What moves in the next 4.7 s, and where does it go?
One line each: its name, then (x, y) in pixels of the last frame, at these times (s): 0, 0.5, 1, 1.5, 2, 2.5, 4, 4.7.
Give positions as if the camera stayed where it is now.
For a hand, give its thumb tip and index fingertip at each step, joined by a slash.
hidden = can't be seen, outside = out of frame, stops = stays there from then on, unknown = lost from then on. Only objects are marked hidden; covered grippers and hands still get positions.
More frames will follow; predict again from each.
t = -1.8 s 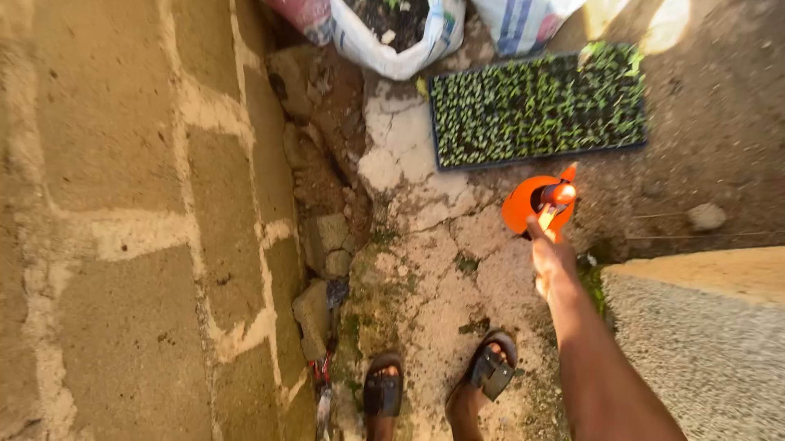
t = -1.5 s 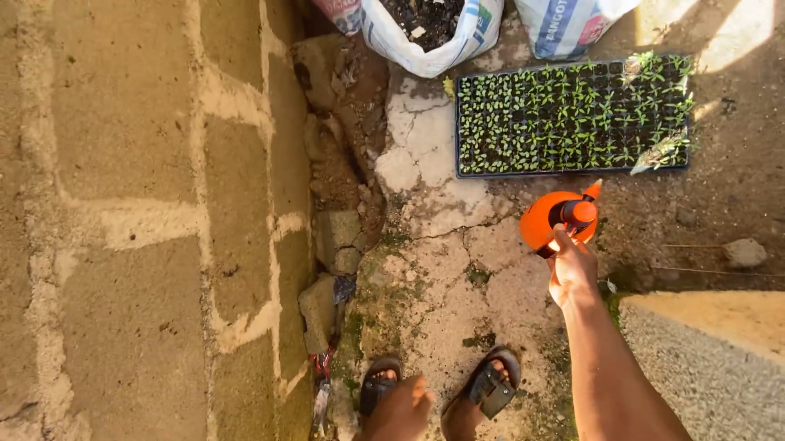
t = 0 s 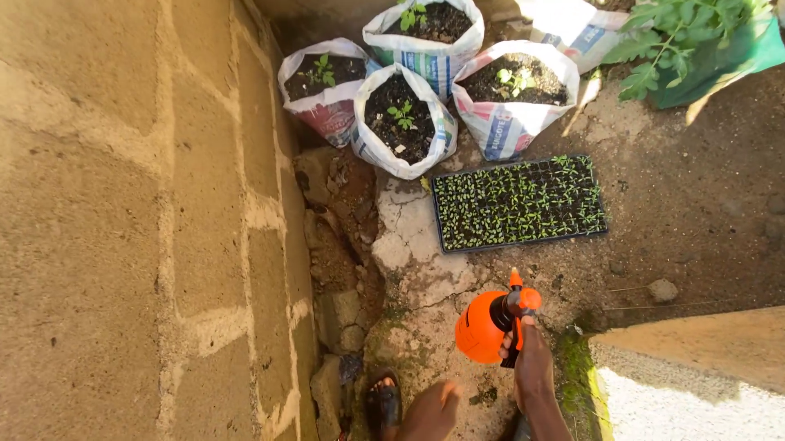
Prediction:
orange pump spray bottle: (492, 322) (492, 303) (498, 287) (497, 283) (508, 282) (507, 300) (515, 289) (519, 288)
left hand: (465, 383)/(461, 383) (490, 322)/(485, 320) (504, 303)/(504, 302) (507, 296)/(498, 295) (532, 275)/(510, 259) (518, 269)/(508, 241) (516, 274)/(518, 252) (513, 261)/(521, 252)
right hand: (529, 318)/(511, 331) (528, 309)/(508, 302) (517, 309)/(510, 298) (515, 304)/(506, 293) (510, 313)/(504, 300) (517, 314)/(507, 310) (531, 301)/(526, 294) (530, 302)/(524, 297)

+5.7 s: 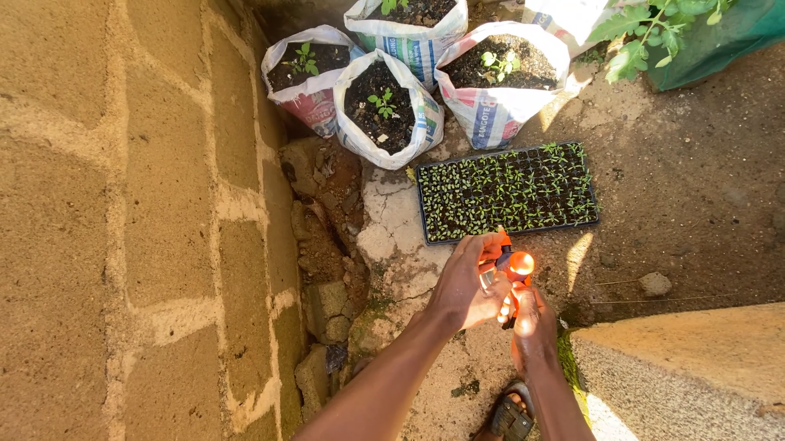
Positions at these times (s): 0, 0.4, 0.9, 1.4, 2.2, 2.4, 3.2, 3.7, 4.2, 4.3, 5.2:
orange pump spray bottle: (500, 279) (501, 277) (503, 276) (507, 281) (508, 287) (501, 285) (494, 308) (484, 324) (486, 314) (487, 316) (485, 304)
left hand: (486, 246)/(502, 241) (504, 272)/(498, 246) (497, 253)/(502, 243) (520, 260)/(507, 228) (486, 282)/(489, 282) (498, 305)/(499, 317) (500, 343)/(487, 341) (481, 373)/(470, 362) (478, 370)/(471, 357) (480, 368)/(470, 356) (487, 354)/(477, 343)
right hand: (518, 289)/(507, 294) (509, 296)/(507, 276) (505, 293)/(522, 282) (516, 304)/(509, 287) (516, 318)/(511, 299) (522, 316)/(514, 296) (520, 364)/(511, 338) (524, 311)/(505, 303) (517, 300)/(507, 291) (517, 298)/(508, 289) (535, 292)/(521, 300)

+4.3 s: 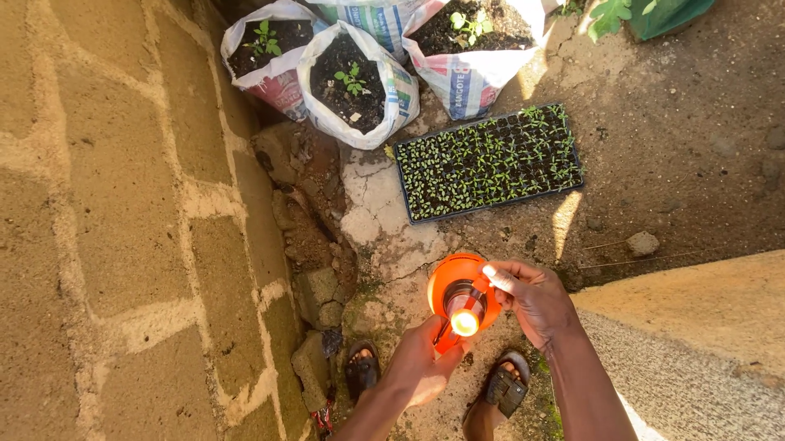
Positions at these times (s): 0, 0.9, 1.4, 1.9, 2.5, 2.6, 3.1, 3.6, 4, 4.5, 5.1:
orange pump spray bottle: (465, 296) (463, 285) (457, 276) (456, 281) (457, 281) (454, 276) (449, 275) (456, 267) (453, 269) (456, 266) (446, 279)
left hand: (460, 350)/(451, 338) (468, 335)/(458, 324) (480, 315)/(475, 308) (480, 314)/(472, 315) (482, 313)/(473, 309) (482, 309)/(473, 306) (483, 300)/(470, 306) (467, 273)/(470, 299) (472, 280)/(470, 304) (481, 279)/(475, 305) (464, 289)/(462, 314)
right hand: (495, 277)/(486, 268) (509, 270)/(498, 278) (492, 268)/(497, 256) (473, 285)/(489, 264) (488, 282)/(513, 269) (509, 273)/(527, 255) (517, 261)/(539, 224) (547, 262)/(585, 225) (545, 240)/(548, 228) (503, 253)/(503, 244) (487, 269)/(481, 256)

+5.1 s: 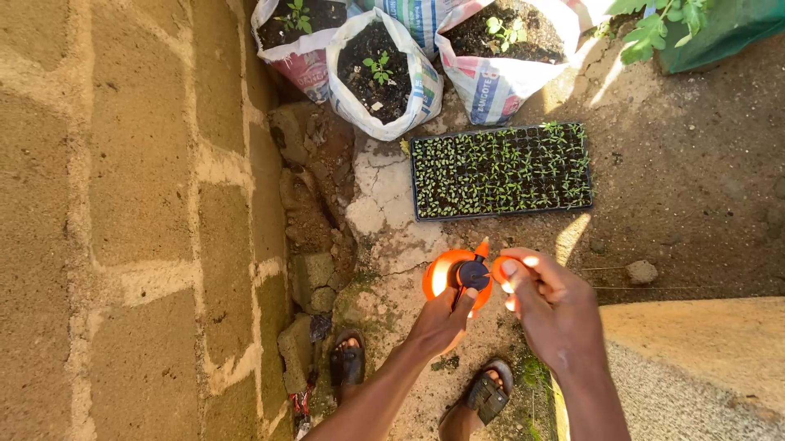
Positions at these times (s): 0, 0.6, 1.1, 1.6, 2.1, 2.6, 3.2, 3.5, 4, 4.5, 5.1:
orange pump spray bottle: (459, 278) (439, 289) (445, 287) (441, 286) (438, 289) (443, 289) (437, 291) (441, 294) (437, 306) stops
left hand: (473, 291)/(466, 316) (461, 303)/(452, 322) (456, 305)/(452, 326) (452, 305)/(447, 321) (446, 307)/(440, 324) (447, 306)/(442, 323) (446, 308)/(432, 324) (446, 312)/(435, 327) (438, 322)/(428, 337) (441, 323)/(432, 337) (439, 328)/(426, 322)
right hand: (506, 271)/(499, 258) (473, 285)/(471, 278) (479, 283)/(475, 273) (470, 282)/(470, 274) (469, 277)/(467, 269) (475, 286)/(473, 278) (471, 290)/(469, 281) (482, 293)/(485, 280) (475, 296)/(473, 287) (484, 298)/(486, 284) (486, 314)/(487, 307)

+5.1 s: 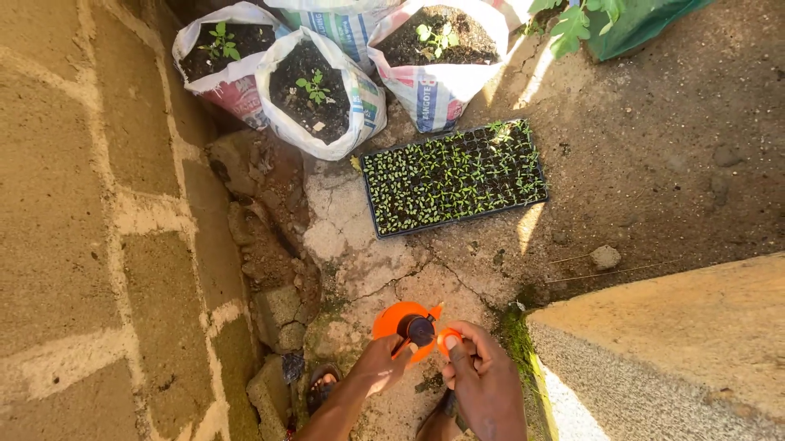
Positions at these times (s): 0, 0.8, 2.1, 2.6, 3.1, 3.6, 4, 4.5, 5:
orange pump spray bottle: (408, 330) (415, 327) (418, 330) (418, 325) (393, 338) (377, 322) (377, 331) stops
left hand: (412, 349)/(399, 343) (421, 342)/(407, 360) (428, 346)/(417, 359) (425, 341)/(414, 357) (401, 351)/(388, 369) (386, 336)/(379, 355) (387, 343)/(385, 360) (386, 337)/(389, 359) (390, 347)/(394, 367)
right hand: (448, 337)/(451, 327) (455, 336)/(453, 324) (457, 327)/(457, 316) (464, 325)/(461, 312) (424, 335)/(424, 325) (396, 316)/(398, 307) (384, 332)/(389, 314) (389, 314)/(386, 301) (383, 339)/(384, 319)

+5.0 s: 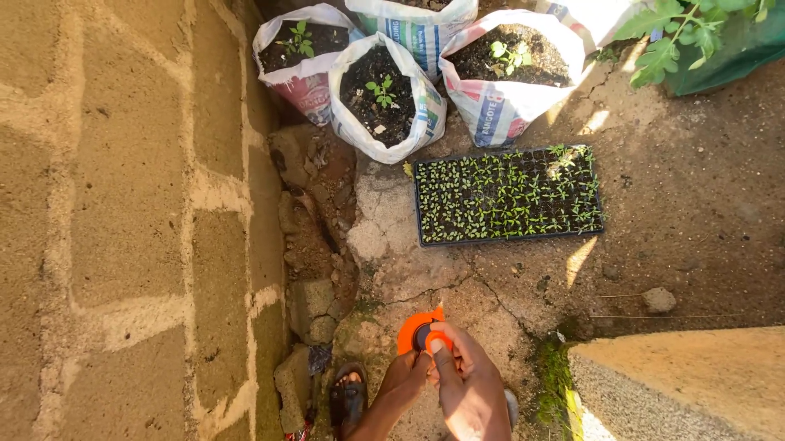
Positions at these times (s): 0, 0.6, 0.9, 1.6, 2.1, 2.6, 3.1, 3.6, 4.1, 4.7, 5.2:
orange pump spray bottle: (422, 337) (409, 356) (407, 349) (402, 362) (402, 328) (408, 329) (418, 328) (410, 329) (405, 332) (398, 332) (414, 319)
left hand: (427, 353)/(428, 375) (419, 362)/(423, 384) (417, 364)/(420, 385) (415, 360)/(420, 381) (409, 344)/(405, 360) (417, 340)/(413, 348) (422, 350)/(429, 352) (415, 357)/(425, 351) (411, 345)/(413, 363) (406, 342)/(401, 360) (422, 332)/(424, 347)
right hand: (435, 344)/(434, 324) (424, 339)/(423, 326) (422, 343)/(420, 323) (417, 340)/(415, 326) (427, 345)/(425, 334) (434, 316)/(427, 311) (445, 316)/(440, 308) (442, 315)/(435, 310) (426, 328)/(429, 317) (422, 315)/(425, 304) (437, 317)/(435, 308)

